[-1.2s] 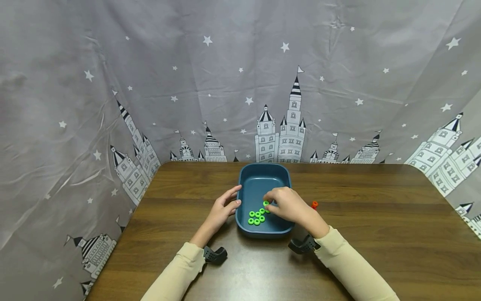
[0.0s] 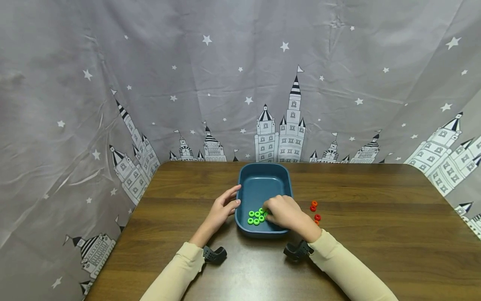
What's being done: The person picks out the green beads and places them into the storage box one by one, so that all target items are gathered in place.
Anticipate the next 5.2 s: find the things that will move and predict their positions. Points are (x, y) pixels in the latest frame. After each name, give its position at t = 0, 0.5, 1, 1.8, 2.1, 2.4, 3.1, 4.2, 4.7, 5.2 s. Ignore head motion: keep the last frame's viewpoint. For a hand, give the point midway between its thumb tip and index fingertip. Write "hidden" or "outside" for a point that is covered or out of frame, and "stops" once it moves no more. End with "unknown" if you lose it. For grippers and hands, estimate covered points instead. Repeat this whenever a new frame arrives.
green ring bead: (308, 223) (308, 223) (308, 223) (308, 223) (308, 223) (308, 223) (307, 224) (304, 219) (304, 217) (304, 208)
right hand: (258, 215) (259, 216) (258, 215) (274, 195) (287, 198) (297, 208) (299, 219) (294, 218) (295, 217) (294, 207)

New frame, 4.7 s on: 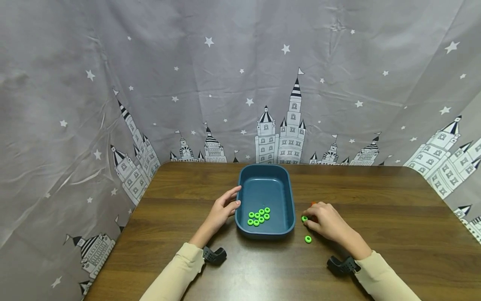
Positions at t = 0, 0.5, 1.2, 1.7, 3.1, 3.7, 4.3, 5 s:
green ring bead: (304, 218) (303, 209) (290, 193) (279, 192) (261, 202) (261, 204) stops
right hand: (294, 218) (294, 208) (280, 193) (269, 190) (250, 202) (251, 204) (251, 205) (257, 194)

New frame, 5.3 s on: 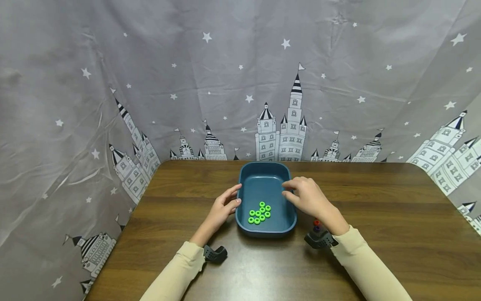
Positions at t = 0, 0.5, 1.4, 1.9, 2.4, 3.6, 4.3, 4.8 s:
green ring bead: hidden (309, 237) (309, 237) (309, 237) (309, 236) (307, 231) (307, 209) (296, 194)
right hand: (273, 189) (293, 194) (299, 228) (297, 236) (298, 236) (298, 232) (297, 209) (286, 195)

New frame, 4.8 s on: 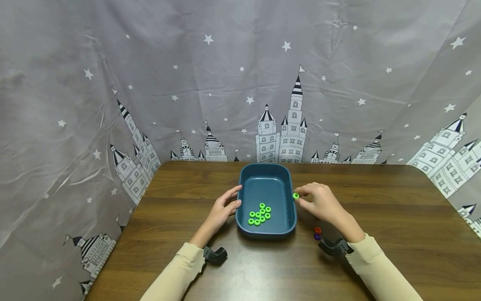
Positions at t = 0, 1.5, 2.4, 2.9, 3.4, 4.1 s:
green ring bead: (296, 196) (265, 200) (267, 202) (267, 203) (266, 205) (264, 206)
right hand: (286, 196) (255, 199) (259, 203) (260, 204) (261, 204) (257, 204)

